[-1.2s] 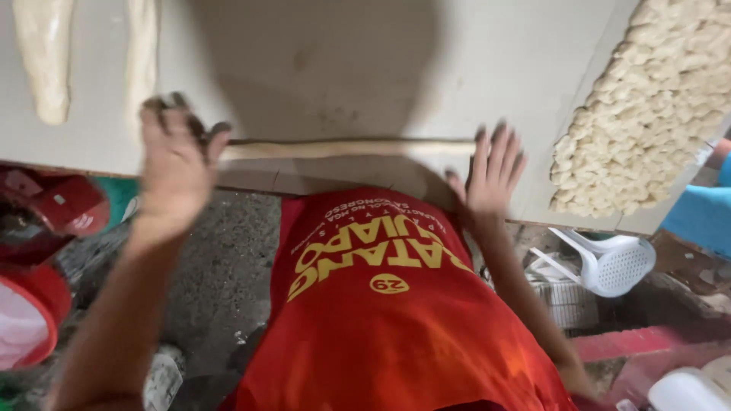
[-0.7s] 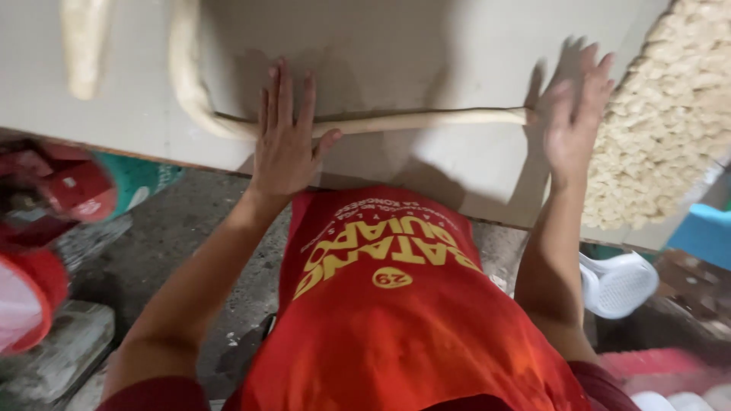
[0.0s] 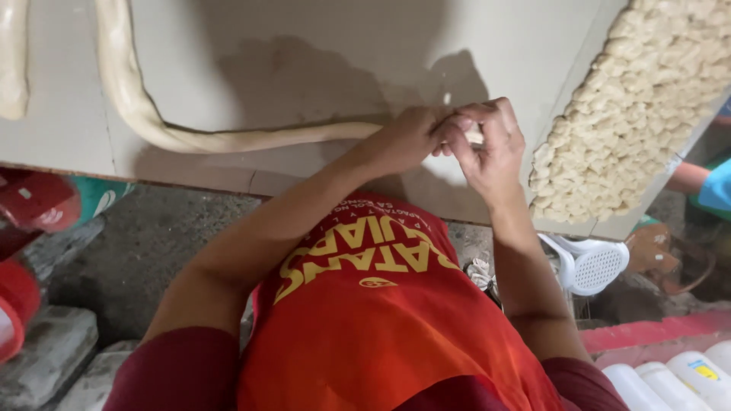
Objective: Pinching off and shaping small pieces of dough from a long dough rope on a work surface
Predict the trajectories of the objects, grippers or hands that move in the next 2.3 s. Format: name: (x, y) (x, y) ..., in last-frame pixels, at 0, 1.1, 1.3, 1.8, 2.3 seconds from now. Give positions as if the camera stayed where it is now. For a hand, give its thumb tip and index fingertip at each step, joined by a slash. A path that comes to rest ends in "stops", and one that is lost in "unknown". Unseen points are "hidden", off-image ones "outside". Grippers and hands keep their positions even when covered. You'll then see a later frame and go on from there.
small dough piece: (473, 135) (502, 60) stops
small dough piece: hidden hidden hidden (454, 114) (460, 96)
left hand: (458, 127)/(452, 146) (405, 85)/(392, 65) (424, 88)/(420, 104) (433, 106)/(439, 121) (403, 114)/(430, 73)
right hand: (447, 129)/(459, 110) (489, 78)/(494, 50) (430, 100)/(437, 75) (439, 94)/(442, 101) (457, 99)/(451, 84)

